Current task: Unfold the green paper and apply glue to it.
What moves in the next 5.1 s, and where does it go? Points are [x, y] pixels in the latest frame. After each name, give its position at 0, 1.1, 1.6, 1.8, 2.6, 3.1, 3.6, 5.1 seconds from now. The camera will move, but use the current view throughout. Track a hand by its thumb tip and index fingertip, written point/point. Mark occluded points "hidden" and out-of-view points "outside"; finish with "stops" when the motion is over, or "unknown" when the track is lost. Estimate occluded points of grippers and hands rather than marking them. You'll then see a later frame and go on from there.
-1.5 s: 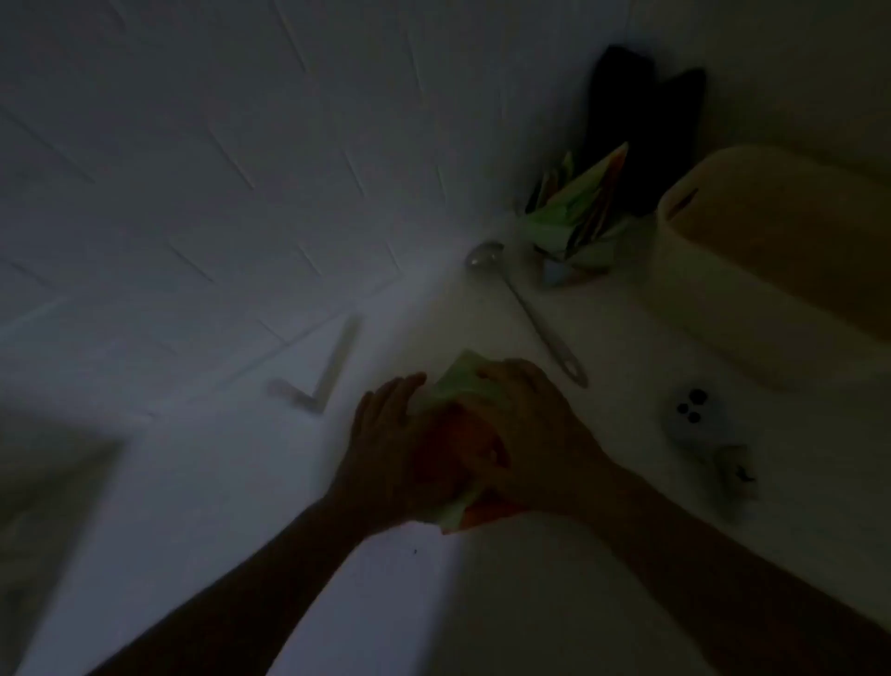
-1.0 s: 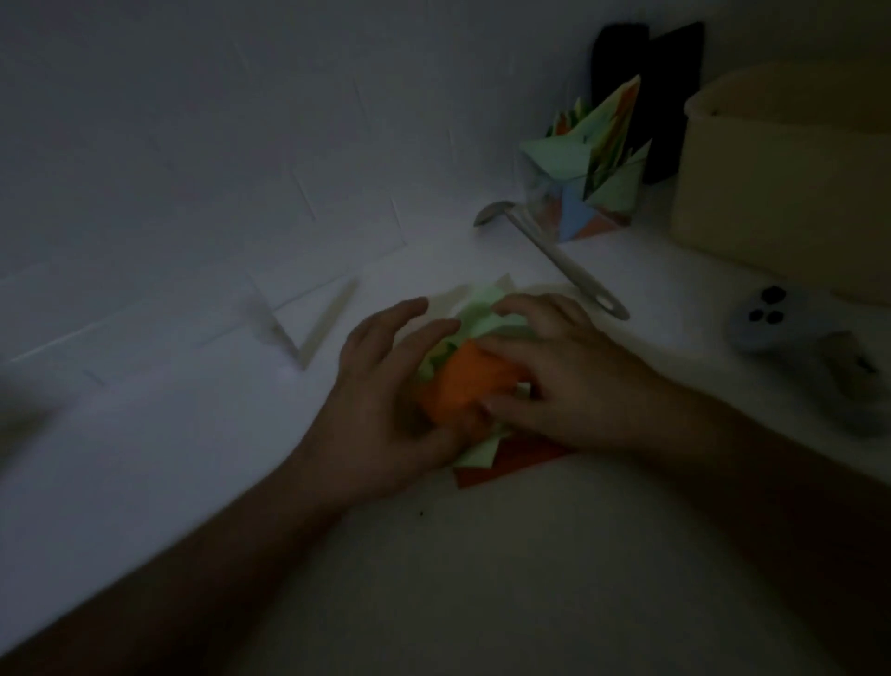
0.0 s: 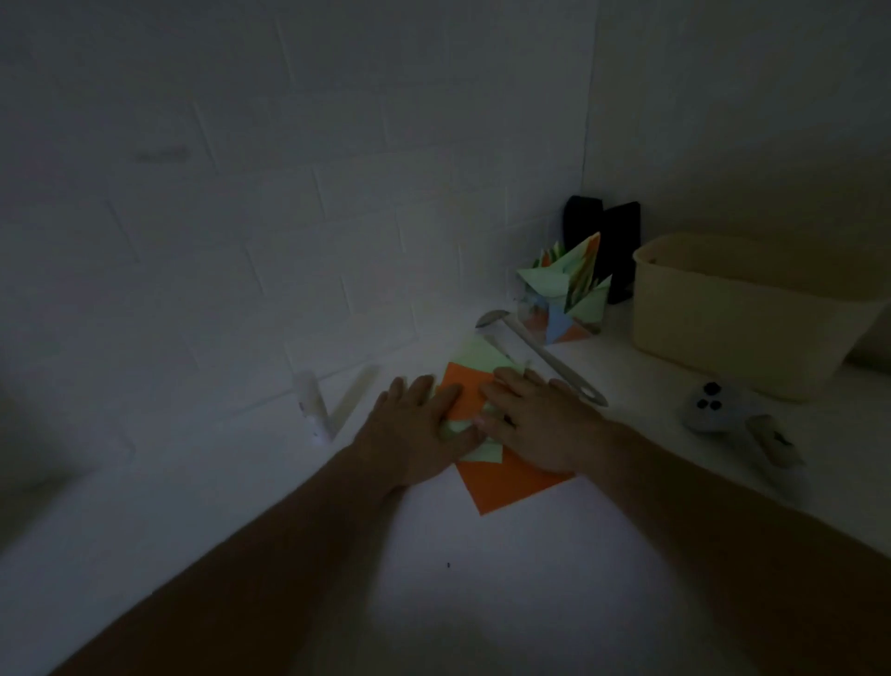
white glue stick: [313, 411] hidden [317, 403] [319, 405] [306, 385] [351, 395] [347, 426] [328, 382]
clear glue stick cap: [305, 383] hidden [307, 380] [311, 382] [282, 350] [327, 388] [305, 413] hidden
green paper rectangle: hidden [392, 412] [376, 416] [376, 419] [277, 488] stops
orange paper rectangle: [468, 390] [427, 365] stops
pile of green and orange papers: [497, 429] [458, 383] stops
left hand: [492, 426]/[458, 387] [355, 386]/[386, 348] [336, 428]/[317, 383] [331, 426]/[324, 397] [316, 404]/[313, 378] [353, 422]/[329, 389] [305, 407]/[305, 428] [309, 378]/[333, 364]
right hand: [477, 415]/[482, 384] [459, 400]/[459, 340] [378, 463]/[412, 431] [404, 439]/[429, 450] [336, 444]/[349, 456] [356, 396]/[341, 419] [336, 403]/[341, 446] [321, 423]/[326, 412]

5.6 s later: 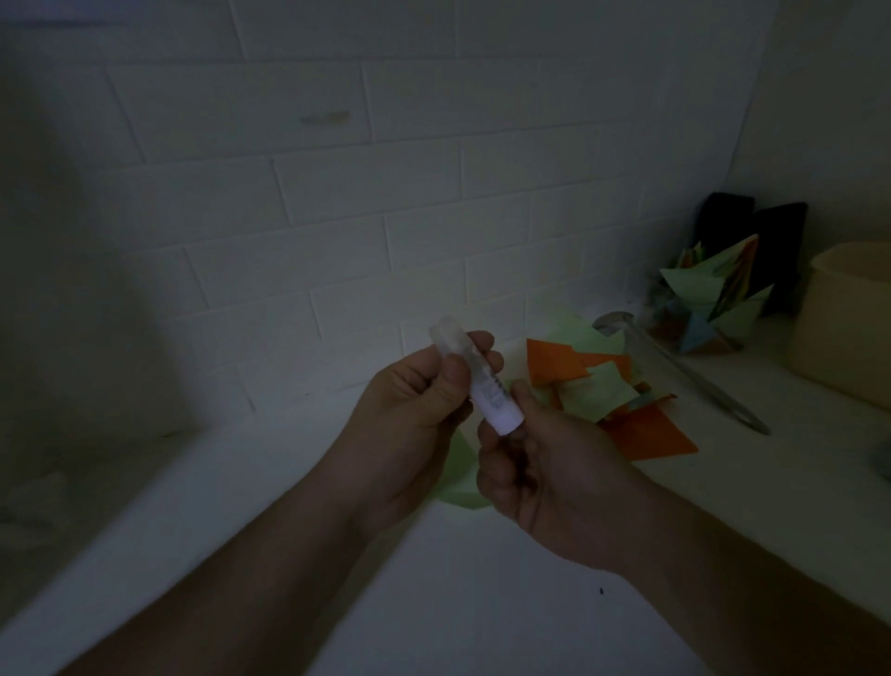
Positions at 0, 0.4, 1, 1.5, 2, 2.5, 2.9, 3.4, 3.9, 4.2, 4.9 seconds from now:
white glue stick: [476, 376] [465, 373] [546, 345] [554, 366] [659, 353] [567, 400] [507, 456] [485, 460] [487, 474] [477, 473] [490, 499]
green paper rectangle: [461, 478] [461, 478] [461, 478] [511, 495] [508, 513] [506, 517] [499, 534] [501, 546] [502, 554] [498, 555] [493, 565]
left hand: [456, 360]/[488, 347] [451, 359]/[479, 344] [451, 412]/[464, 399] [494, 533]/[506, 492] [482, 558]/[509, 529] [497, 555]/[494, 496] [494, 559]/[490, 475] [490, 571]/[477, 434] [489, 572]/[478, 441] [489, 577]/[482, 449] [467, 569]/[475, 495]
right hand: [506, 382]/[470, 414] [503, 384]/[468, 420] [561, 351]/[556, 350] [578, 349]/[572, 357] [697, 322]/[636, 337] [534, 396]/[543, 411] [480, 484]/[488, 462] [464, 487]/[463, 451] [467, 505]/[472, 483] [458, 501]/[450, 467] [470, 530]/[481, 520]

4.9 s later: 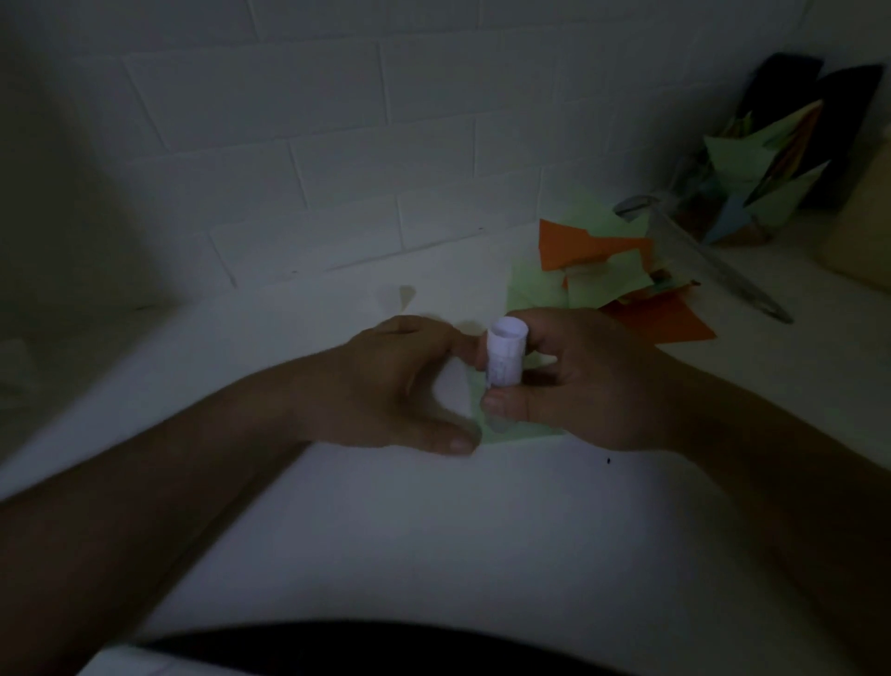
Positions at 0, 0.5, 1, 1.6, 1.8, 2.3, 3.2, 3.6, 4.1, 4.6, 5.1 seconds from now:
white glue stick: [504, 364] [498, 375] [500, 370] [549, 316] [521, 360] [516, 343] [527, 322] [541, 320] [538, 295] [531, 317] [552, 372]
green paper rectangle: [510, 422] [508, 429] [498, 419] [510, 398] [499, 407] [503, 401] stops
left hand: [472, 438]/[480, 370] [474, 407]/[477, 369] [470, 405]/[474, 370] [475, 361]/[473, 348] [481, 398]/[473, 344] [479, 416]/[481, 339] [475, 420]/[483, 342] [478, 427]/[488, 341] [470, 430]/[475, 327] [474, 428]/[480, 337] [472, 426]/[477, 343]
right hand: [478, 397]/[495, 381] [468, 412]/[470, 384] [474, 401]/[482, 376] [524, 339]/[534, 315] [497, 394]/[496, 371] [483, 372]/[494, 349] [500, 352]/[515, 338] [514, 354]/[525, 346] [503, 325]/[519, 315] [506, 343]/[518, 332] [527, 410]/[534, 391]

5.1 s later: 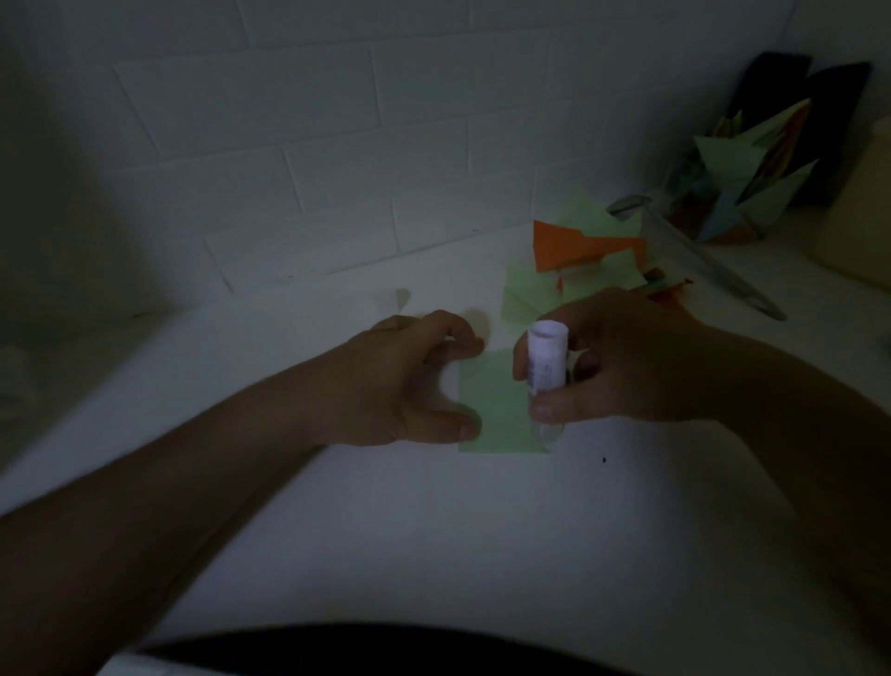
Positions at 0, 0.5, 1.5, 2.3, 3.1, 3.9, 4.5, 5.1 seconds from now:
white glue stick: [547, 374] [539, 381] [511, 308] [493, 309] [516, 300] [537, 308] [538, 314] [544, 320]
left hand: [470, 428]/[473, 346] [472, 428]/[474, 348] [471, 432]/[466, 352] [471, 438]/[463, 390] stops
right hand: [524, 411]/[530, 393] [515, 416]/[511, 398] [478, 318]/[494, 310] [465, 330]/[478, 300] [484, 318]/[509, 321] [510, 327]/[535, 326] [515, 338]/[539, 340] [522, 343]/[544, 345]

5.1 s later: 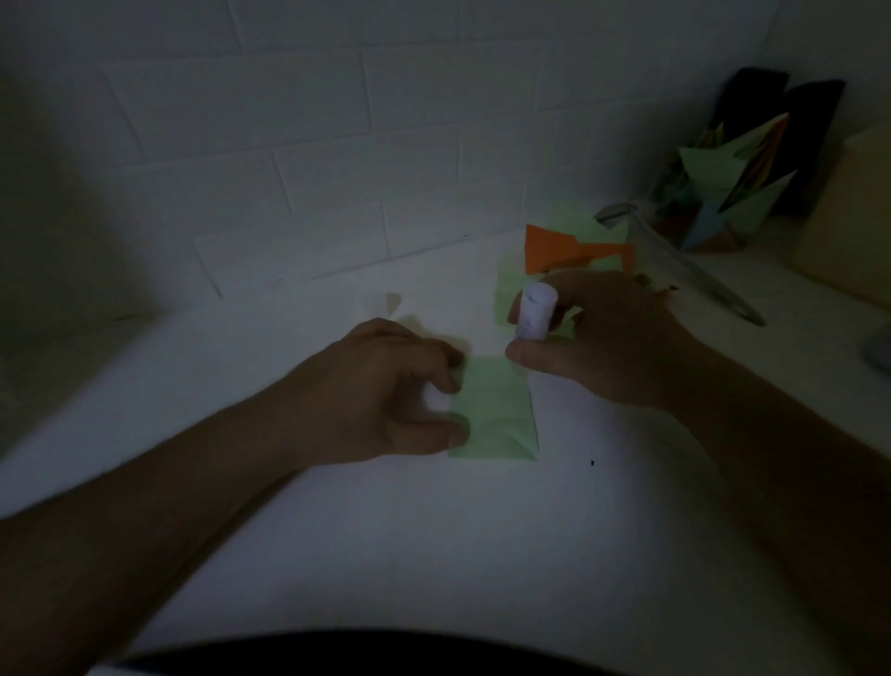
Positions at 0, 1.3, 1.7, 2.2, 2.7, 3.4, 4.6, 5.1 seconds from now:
white glue stick: [533, 325] [534, 369] [515, 397] [533, 391] [543, 383] [545, 314] [580, 270] [548, 303]
green paper rectangle: [491, 407] [491, 408] [480, 409] [490, 408] [491, 408] [497, 406] [496, 368] [503, 399]
left hand: [459, 444]/[452, 399] [459, 444]/[449, 399] [458, 443]/[448, 398] [458, 443]/[449, 399] [459, 443]/[452, 396] [433, 359]/[441, 344] [463, 422]/[477, 399] [457, 384]/[445, 345]
right hand: [511, 347]/[533, 349] [510, 407]/[511, 390] [493, 434]/[479, 404] [507, 423]/[496, 399] [522, 417]/[517, 395] [529, 306]/[551, 293] [564, 256]/[579, 259] [520, 295]/[540, 278]

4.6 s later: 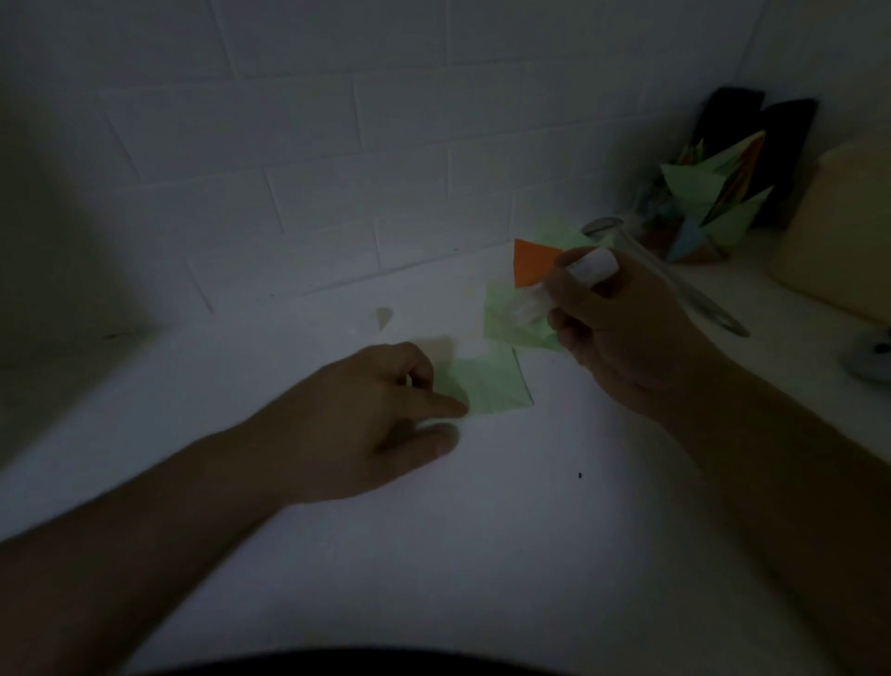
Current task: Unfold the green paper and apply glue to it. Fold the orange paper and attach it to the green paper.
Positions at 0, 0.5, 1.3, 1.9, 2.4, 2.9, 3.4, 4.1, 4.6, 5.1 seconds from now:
white glue stick: [564, 286] [533, 318] [522, 346] [535, 387] [533, 276] [462, 269] [412, 286] hidden hidden [419, 260]
green paper rectangle: [484, 382] [492, 412] [491, 414] [490, 414] [489, 381] [478, 406] stops
orange paper rectangle: [535, 261] [535, 261] [535, 261] [535, 261] [535, 261] [535, 261] [535, 261] [564, 256] [595, 213] [501, 283]
left hand: [452, 436]/[467, 413] [445, 399]/[434, 359] [481, 451]/[455, 366] [481, 452]/[452, 368] [478, 441]/[456, 336] [393, 299]/[381, 330] [385, 313]/[387, 306] [522, 272]/[546, 247] [561, 234]/[550, 243] [451, 305]/[445, 317]
right hand: [548, 272]/[563, 275] [507, 310]/[526, 293] [493, 359]/[519, 353] [510, 419]/[514, 394] [540, 285]/[547, 273] [461, 269]/[485, 253] [403, 303]/[425, 270] [601, 277]/[593, 274] [597, 250]/[625, 202] [515, 292]/[518, 285]

